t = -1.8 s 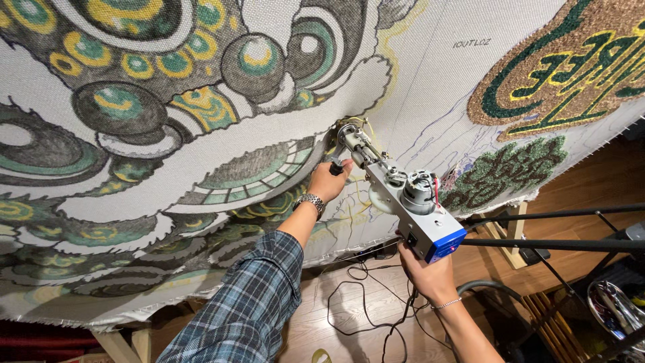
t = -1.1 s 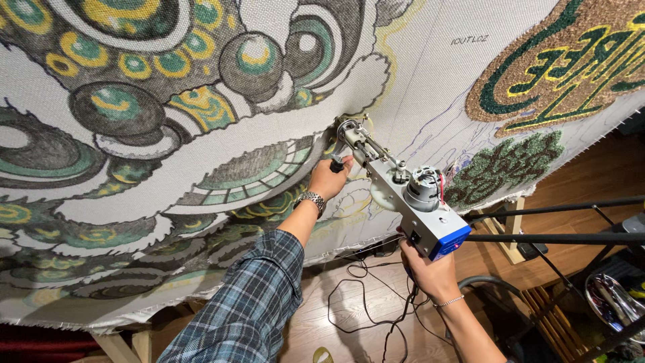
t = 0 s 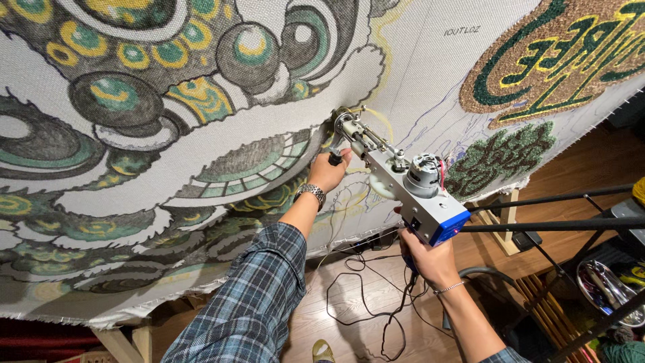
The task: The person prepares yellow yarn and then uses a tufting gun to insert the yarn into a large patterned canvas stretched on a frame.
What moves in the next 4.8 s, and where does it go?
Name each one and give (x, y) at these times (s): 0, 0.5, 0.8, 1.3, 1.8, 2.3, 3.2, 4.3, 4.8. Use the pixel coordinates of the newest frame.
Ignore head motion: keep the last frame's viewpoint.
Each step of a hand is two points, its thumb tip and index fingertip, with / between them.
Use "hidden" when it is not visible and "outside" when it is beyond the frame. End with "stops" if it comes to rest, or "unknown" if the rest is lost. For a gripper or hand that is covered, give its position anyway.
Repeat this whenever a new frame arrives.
silver and blue tufting gun: (407, 187) (447, 205) (469, 213) (448, 211) (444, 209) (436, 205) (399, 197) (398, 194) (414, 201)
left hand: (349, 157)/(348, 154) (380, 177)/(379, 178) (393, 179)/(387, 187) (383, 190)/(382, 190) (382, 192)/(377, 197) (376, 180)/(377, 189) (338, 162)/(321, 171) (341, 155)/(327, 167) (360, 168)/(352, 158)
right hand: (402, 232)/(406, 232) (455, 253)/(452, 259) (471, 266)/(456, 248) (456, 264)/(454, 268) (452, 260)/(450, 263) (442, 255)/(442, 258) (386, 236)/(383, 231) (385, 234)/(383, 231) (407, 247)/(406, 251)

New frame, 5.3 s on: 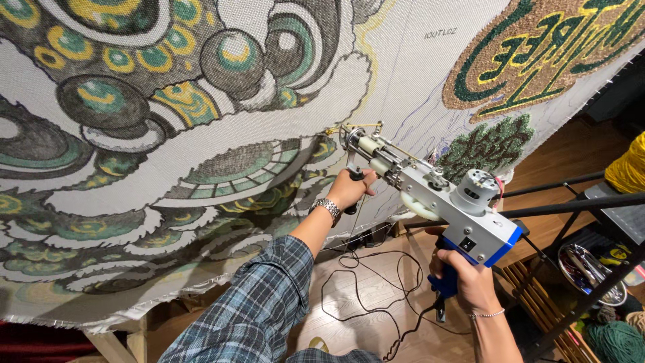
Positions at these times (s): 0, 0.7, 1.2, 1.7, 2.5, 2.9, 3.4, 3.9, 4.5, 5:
silver and blue tufting gun: (439, 203) (425, 205) (423, 202) (413, 192) (379, 182) (380, 182) (380, 181) (387, 183) (433, 196) (430, 201)
left hand: (375, 175)/(374, 176) (369, 188)/(365, 192) (364, 187)/(362, 191) (358, 177)/(356, 180) (329, 154)/(320, 165) (330, 152)/(322, 163) (330, 149)/(323, 158) (335, 152)/(327, 159) (369, 172)/(369, 177) (369, 178)/(369, 181)
right hand: (442, 252)/(431, 235) (430, 254)/(430, 261) (426, 251)/(427, 252) (415, 240)/(413, 245) (371, 220)/(370, 215) (370, 218)/(368, 211) (369, 219)/(368, 213) (377, 225)/(376, 221) (440, 243)/(434, 247) (435, 251)/(432, 253)

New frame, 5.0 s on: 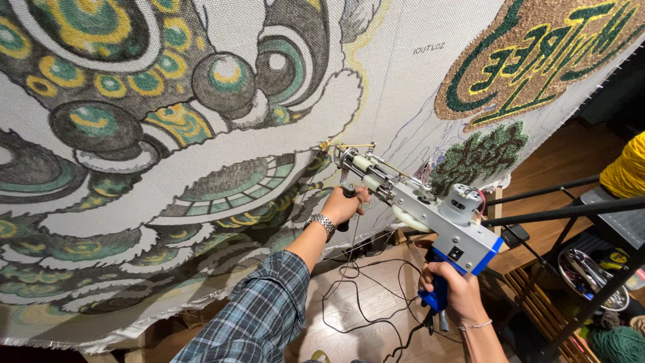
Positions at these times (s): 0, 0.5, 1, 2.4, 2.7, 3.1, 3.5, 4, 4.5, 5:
silver and blue tufting gun: (428, 215) (423, 214) (419, 208) (383, 194) (383, 195) (384, 192) (386, 193) (397, 196) (431, 211) (431, 214)
left hand: (367, 191)/(367, 194) (362, 196)/(358, 205) (361, 191)/(358, 198) (334, 170)/(334, 164) (333, 169)/(333, 164) (334, 167)/(334, 161) (335, 166)/(336, 160) (340, 169)/(339, 163) (367, 188)/(366, 191) (369, 191)/(367, 197)
right hand: (434, 266)/(431, 268) (426, 262)/(427, 266) (421, 257)/(420, 261) (380, 238)/(389, 227) (380, 238)/(387, 231) (382, 236)/(385, 232) (382, 237)/(387, 234) (394, 239)/(393, 242) (438, 264)/(420, 244) (437, 266)/(421, 247)

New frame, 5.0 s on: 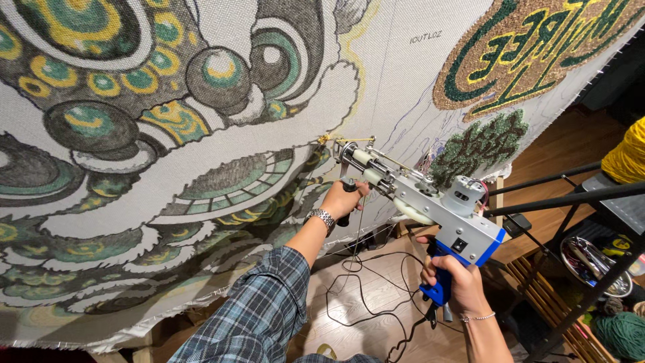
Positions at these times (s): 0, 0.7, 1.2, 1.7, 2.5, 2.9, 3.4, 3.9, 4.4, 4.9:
silver and blue tufting gun: (431, 208) (425, 204) (408, 198) (383, 189) (381, 186) (381, 185) (382, 187) (393, 191) (435, 208) (430, 208)
left hand: (368, 187)/(367, 193) (364, 190)/(359, 199) (355, 182)/(350, 185) (324, 164)/(312, 173) (323, 160)/(310, 170) (323, 159)/(312, 167) (324, 159)/(315, 165) (338, 167)/(330, 161) (368, 184)/(363, 184) (367, 189)/(365, 196)
right hand: (437, 260)/(422, 241) (430, 255)/(413, 241) (410, 242)/(407, 246) (377, 229)/(377, 224) (373, 226)/(373, 224) (373, 226)/(373, 224) (374, 227)/(374, 225) (391, 235)/(387, 223) (442, 258)/(437, 260) (436, 258)/(434, 262)

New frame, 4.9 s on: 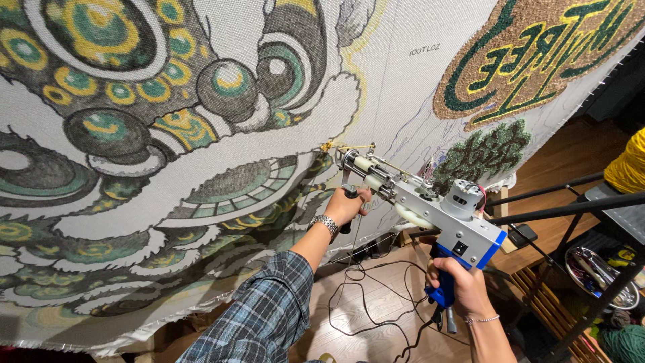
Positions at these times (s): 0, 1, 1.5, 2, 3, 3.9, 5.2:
silver and blue tufting gun: (432, 212) (417, 200) (395, 188) (381, 188) (382, 188) (400, 197) (427, 209)
left hand: (370, 193)/(369, 201) (357, 192)/(357, 195) (349, 173)/(345, 180) (329, 168)/(331, 162) (328, 164)/(331, 162) (344, 173)/(339, 159) (366, 199)/(361, 204)
right hand: (439, 261)/(436, 265) (422, 247)/(422, 250) (400, 232)/(402, 229) (380, 225)/(380, 217) (379, 226)/(378, 222) (393, 238)/(390, 237) (437, 258)/(433, 258)

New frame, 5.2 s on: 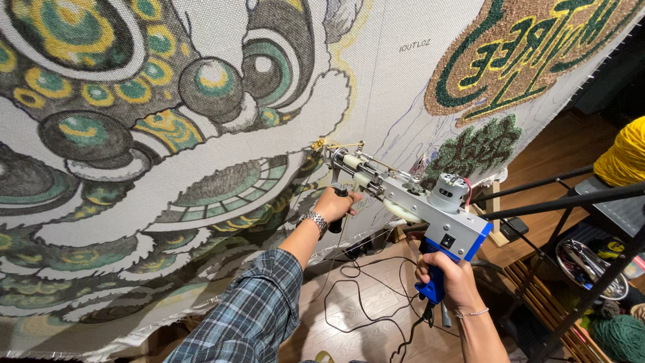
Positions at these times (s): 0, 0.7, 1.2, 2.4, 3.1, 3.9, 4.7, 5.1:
silver and blue tufting gun: (419, 207) (411, 198) (379, 191) (379, 186) (396, 192) (428, 211) (420, 210) (410, 200)
left hand: (359, 198)/(354, 202) (349, 192)/(353, 192) (326, 169)/(313, 177) (323, 160)/(308, 166) (339, 172)/(329, 163) (367, 187)/(367, 192) (354, 198)/(358, 203) (351, 192)/(352, 195)
right hand: (429, 256)/(425, 256) (417, 246)/(406, 238) (377, 231)/(378, 231) (372, 229)/(369, 219) (397, 236)/(395, 238) (436, 262)/(433, 261) (427, 260)/(424, 260) (416, 249)/(413, 252)

